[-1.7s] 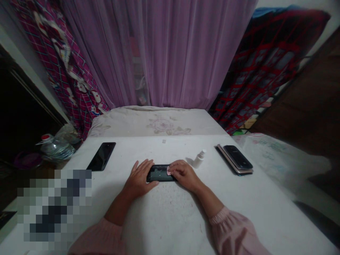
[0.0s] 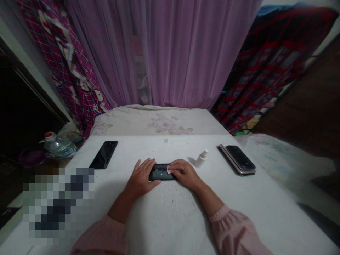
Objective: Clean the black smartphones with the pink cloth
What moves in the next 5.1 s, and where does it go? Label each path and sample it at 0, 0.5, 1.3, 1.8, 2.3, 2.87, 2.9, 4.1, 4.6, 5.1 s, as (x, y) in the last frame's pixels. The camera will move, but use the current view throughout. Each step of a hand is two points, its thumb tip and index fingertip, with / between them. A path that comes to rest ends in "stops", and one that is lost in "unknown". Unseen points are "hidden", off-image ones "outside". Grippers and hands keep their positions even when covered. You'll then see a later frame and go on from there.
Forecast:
small pink cloth: (169, 169) (167, 170) (167, 168) (167, 168) (166, 173) (174, 164) (175, 164) (169, 170) (171, 168) (168, 169)
right hand: (172, 170)/(167, 172) (169, 171)/(166, 172) (169, 169)/(165, 170) (169, 168)/(165, 169) (166, 174)/(164, 175) (176, 164)/(173, 164) (176, 164)/(173, 164) (171, 171)/(167, 170) (173, 169)/(168, 169) (169, 169)/(165, 169)

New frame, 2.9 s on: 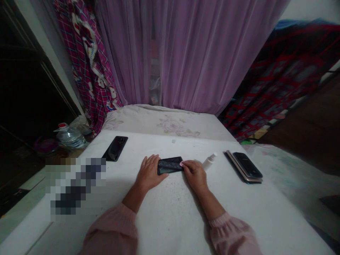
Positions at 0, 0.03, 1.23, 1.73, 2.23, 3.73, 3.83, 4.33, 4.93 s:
small pink cloth: (182, 164) (182, 164) (176, 169) (178, 168) (175, 168) (176, 168) (176, 169) (177, 163) (180, 166)
right hand: (184, 164)/(180, 164) (184, 164)/(181, 164) (178, 170)/(175, 168) (180, 169)/(176, 168) (177, 169)/(173, 168) (178, 171)/(173, 169) (179, 172)/(174, 171) (179, 164)/(176, 163) (183, 167)/(179, 166)

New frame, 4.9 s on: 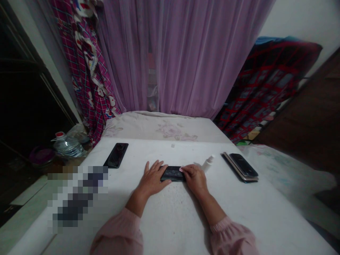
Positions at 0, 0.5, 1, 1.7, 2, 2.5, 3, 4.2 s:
small pink cloth: (181, 169) (184, 176) (184, 175) (185, 164) (182, 163) (171, 166) (170, 166) (168, 167)
right hand: (184, 170)/(180, 169) (186, 177)/(182, 176) (186, 176)/(181, 175) (187, 164)/(184, 164) (184, 164)/(181, 162) (173, 170)/(170, 164) (172, 172)/(169, 164) (171, 174)/(168, 165)

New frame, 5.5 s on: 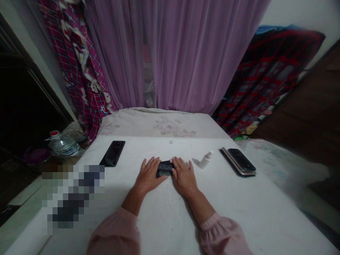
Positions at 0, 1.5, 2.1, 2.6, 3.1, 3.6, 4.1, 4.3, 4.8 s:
small pink cloth: (172, 161) (171, 171) (177, 160) (179, 166) (179, 169) (190, 174) (191, 171) (186, 163) (180, 168)
left hand: (166, 174)/(162, 160) (165, 174)/(162, 160) (165, 174)/(162, 160) (165, 175)/(162, 160) (165, 174)/(161, 160) (164, 178)/(158, 163) (162, 180)/(158, 165) (162, 181)/(160, 165) (164, 183)/(161, 166)
right hand: (173, 169)/(172, 159) (172, 185)/(170, 171) (177, 167)/(176, 158) (179, 175)/(177, 165) (179, 180)/(178, 167) (194, 176)/(189, 169) (196, 172)/(191, 166) (188, 169)/(185, 163) (183, 172)/(179, 165)

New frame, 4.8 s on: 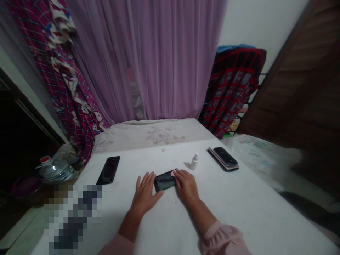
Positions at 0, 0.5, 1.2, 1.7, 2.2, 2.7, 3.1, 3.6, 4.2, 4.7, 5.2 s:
small pink cloth: (174, 174) (174, 168) (165, 172) (166, 174) (168, 178) (172, 177) (173, 180) (171, 177) (171, 178) (171, 173) (179, 174)
right hand: (176, 177)/(172, 171) (174, 175)/(173, 166) (167, 181)/(164, 170) (167, 183)/(164, 173) (171, 188)/(167, 176) (174, 188)/(169, 176) (176, 191)/(172, 178) (172, 188)/(169, 176) (173, 189)/(170, 177) (172, 184)/(170, 173) (179, 184)/(177, 173)

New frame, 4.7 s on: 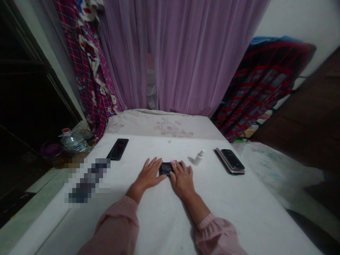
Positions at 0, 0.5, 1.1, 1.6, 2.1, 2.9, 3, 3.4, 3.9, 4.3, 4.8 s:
small pink cloth: (173, 163) (181, 166) (181, 166) (181, 166) (181, 166) (181, 167) (181, 166) (181, 166) (181, 166) stops
glossy blue-purple smartphone: (90, 181) (90, 181) (92, 177) (77, 178) (79, 180) (82, 178) (84, 177) (97, 172) (97, 175) (92, 180) (92, 180)
left hand: (165, 176)/(163, 161) (163, 178)/(160, 160) (96, 179)/(84, 175) (75, 174)/(82, 171) (73, 177)/(87, 172) (80, 172)/(87, 170) (88, 171)/(88, 170) (100, 176)/(93, 169) (99, 179)/(92, 172) (153, 179)/(149, 162) (165, 177)/(162, 162)
right hand: (173, 172)/(172, 163) (180, 174)/(180, 164) stops

